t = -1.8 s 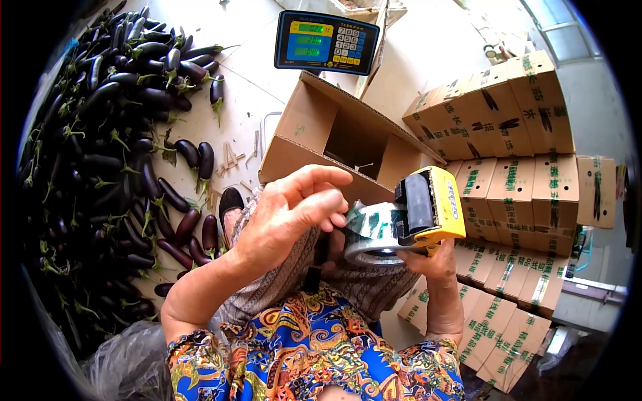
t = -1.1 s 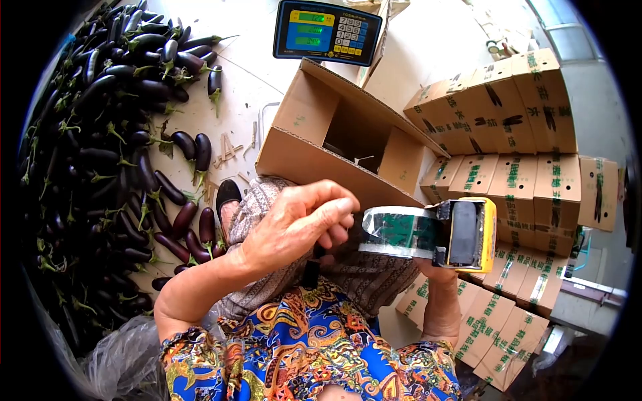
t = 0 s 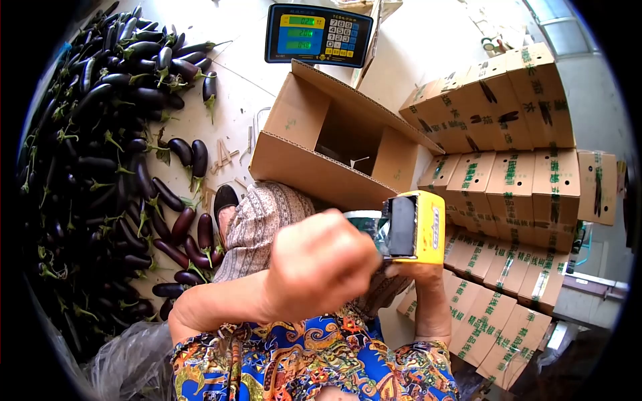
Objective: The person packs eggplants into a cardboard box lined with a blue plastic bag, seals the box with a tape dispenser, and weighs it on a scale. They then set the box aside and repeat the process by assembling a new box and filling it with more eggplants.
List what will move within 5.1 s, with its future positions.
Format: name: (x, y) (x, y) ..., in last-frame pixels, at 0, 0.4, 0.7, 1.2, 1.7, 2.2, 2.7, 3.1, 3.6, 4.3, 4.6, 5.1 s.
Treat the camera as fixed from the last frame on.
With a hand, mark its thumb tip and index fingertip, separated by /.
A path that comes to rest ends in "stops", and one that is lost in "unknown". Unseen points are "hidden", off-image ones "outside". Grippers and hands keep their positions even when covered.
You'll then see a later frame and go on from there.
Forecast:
yellow tape dispenser with tape roll: (403, 231) (401, 213) (404, 209) (402, 202) (418, 201) (425, 181) (412, 159) (416, 125) (410, 116) (375, 125) (363, 121) (341, 112)
brown cardboard box: (341, 138) (341, 138) (341, 138) (341, 138) (341, 138) (348, 139) (341, 151) (343, 150) (338, 153) (323, 158) stops
left hand: (362, 249)/(366, 246) (346, 203)/(343, 205) (350, 212)/(350, 212) (331, 188)/(333, 197) (300, 132)/(300, 143) (323, 94)/(319, 89) (316, 95)/(321, 92) (319, 86)/(319, 87) (312, 79)/(312, 85) (276, 79)/(273, 86) (249, 83)/(243, 90) (231, 89)/(226, 97)
right hand: (381, 267)/(403, 210) (395, 259)/(416, 196) (406, 247)/(415, 191) (386, 244)/(425, 191) (409, 239)/(444, 193) (420, 209)/(446, 173) (402, 179)/(437, 150) (409, 149)/(441, 120) (402, 138)/(427, 112) (373, 152)/(398, 117) (359, 151)/(386, 112) (343, 145)/(369, 101)

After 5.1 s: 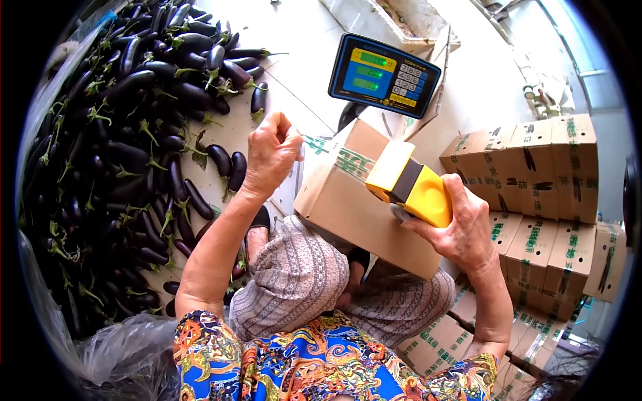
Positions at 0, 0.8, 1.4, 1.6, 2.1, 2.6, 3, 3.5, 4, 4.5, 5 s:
yellow tape dispenser with tape roll: (409, 188) (407, 188) (397, 184) (396, 183) (400, 188) (402, 189) (409, 194) (405, 192) (402, 187) (458, 237) (461, 255)
brown cardboard box: (365, 203) (365, 203) (365, 203) (365, 203) (361, 199) (359, 196) (346, 184) (362, 190) (370, 197) (387, 207) (400, 215)
left hand: (296, 128)/(290, 135) (269, 124)/(264, 131) (268, 135)/(262, 142) (280, 146)/(274, 152) (307, 160)/(302, 162) (311, 168)/(305, 169) (315, 132)/(318, 124) (351, 125)/(361, 116) (385, 131)/(374, 114) (385, 142)/(376, 124) (386, 141)/(382, 120)
right hand: (405, 223)/(437, 183) (404, 224)/(435, 181) (398, 216)/(426, 175) (395, 215)/(422, 172) (398, 217)/(419, 171) (400, 218)/(419, 174) (407, 221)/(424, 177) (405, 218)/(428, 180) (403, 217)/(428, 180) (461, 259)/(481, 231) (455, 272)/(474, 252)

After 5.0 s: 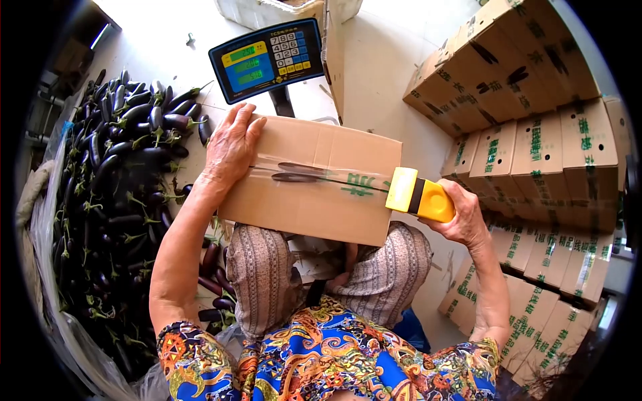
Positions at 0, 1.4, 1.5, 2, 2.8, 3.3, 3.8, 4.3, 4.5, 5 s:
yellow tape dispenser with tape roll: (419, 196) (412, 203) (411, 203) (401, 205) (395, 199) (398, 200) stops
brown cardboard box: (313, 180) (324, 180) (323, 180) (328, 176) (346, 174) (348, 172) (367, 165) (333, 170) (345, 171) (312, 173)
left hand: (260, 120)/(255, 103) (315, 141)/(311, 111) (344, 153)/(341, 116) (384, 158)/(387, 128) (385, 158)/(389, 126) (384, 159)/(390, 126) (389, 143)/(384, 113) (380, 129)/(375, 103) (363, 129)/(359, 106) (287, 132)/(280, 96)
right hand: (421, 219)/(436, 187) (414, 220)/(429, 190) (411, 220)/(428, 189) (402, 216)/(421, 192) (421, 211)/(424, 194) (378, 198)/(381, 193) (412, 156)/(410, 145) (387, 158)/(386, 149) (410, 145)/(414, 131) (334, 192)/(349, 133)

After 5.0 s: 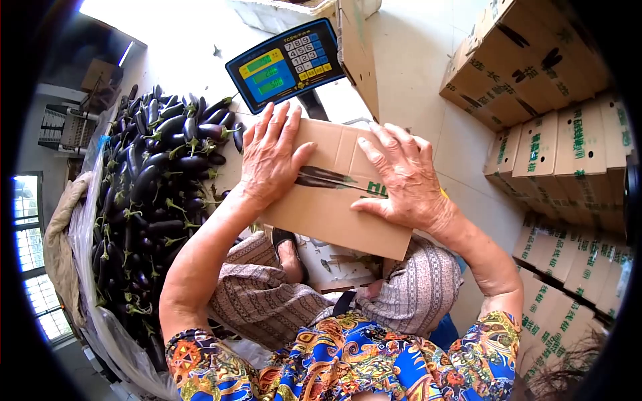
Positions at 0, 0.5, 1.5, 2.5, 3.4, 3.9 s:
brown cardboard box: (331, 185) (309, 177) (319, 199) (330, 199) (323, 199) (323, 199)
left hand: (306, 142)/(295, 106) (250, 125)/(234, 106) (269, 180)/(267, 165) (277, 187)/(297, 193) (249, 167)/(239, 157) (264, 187)/(259, 172)
right hand: (356, 204)/(370, 140) (409, 186)/(415, 169) (325, 286)/(321, 277) (366, 173)/(361, 169) (440, 309)/(446, 308) (446, 286)/(449, 288)

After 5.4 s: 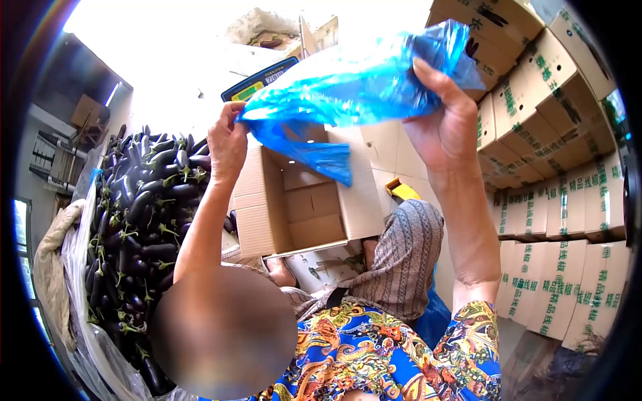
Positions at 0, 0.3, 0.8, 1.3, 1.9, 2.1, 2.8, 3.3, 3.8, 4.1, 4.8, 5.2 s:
blue plastic bag: (346, 90) (330, 158) (299, 221) (298, 219) (287, 221) (282, 212) (272, 200) (290, 202) (301, 194) (306, 184) (303, 159) (304, 174)
left hand: (242, 117)/(248, 108) (278, 196)/(282, 173) (310, 224)/(314, 214) (322, 249)/(326, 240) (267, 192)/(271, 192) (242, 182)/(250, 181) (302, 232)/(304, 223) (279, 161)/(253, 154) (272, 162)/(272, 160) (221, 146)/(225, 144) (221, 122)/(220, 127) (217, 162)/(214, 162)
right hand: (426, 73)/(414, 51) (351, 203)/(352, 154) (341, 314)/(323, 296) (284, 192)/(296, 185) (287, 233)/(290, 231) (298, 226)/(301, 220) (284, 166)/(279, 162) (321, 158)/(307, 155) (372, 143)/(363, 141) (397, 133)/(392, 134) (375, 104)/(375, 115) (400, 156)/(399, 156)

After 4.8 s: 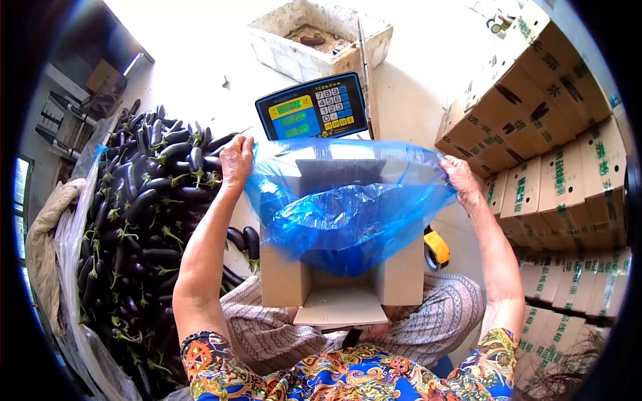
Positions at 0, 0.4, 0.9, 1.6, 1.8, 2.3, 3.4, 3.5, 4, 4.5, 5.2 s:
brown cardboard box: (342, 246) (342, 246) (342, 246) (342, 246) (342, 246) (342, 246) (333, 251) (333, 248) (322, 264) (328, 265) (322, 260)
blue plastic bag: (346, 203) (339, 212) (336, 220) (326, 266) (335, 266) (337, 269) (332, 256) (332, 251) (316, 267) (325, 268) (319, 262)
left hand: (251, 137)/(248, 142) (239, 181)/(236, 180) (281, 207)/(276, 202) (318, 344)/(319, 339) (329, 352)/(331, 347) (245, 276)/(239, 254) (267, 269)/(273, 256) (271, 276)/(277, 267) (260, 307)/(271, 292) (271, 303)/(279, 293) (221, 246)/(219, 231)
right hand: (438, 155)/(434, 167) (444, 211)/(443, 210) (357, 225)/(360, 198) (400, 307)/(391, 305) (401, 336)/(394, 333) (400, 334)/(402, 326) (381, 256)/(415, 220) (372, 258)/(411, 219) (369, 277)/(399, 233) (378, 284)/(404, 247) (395, 239)/(397, 230)

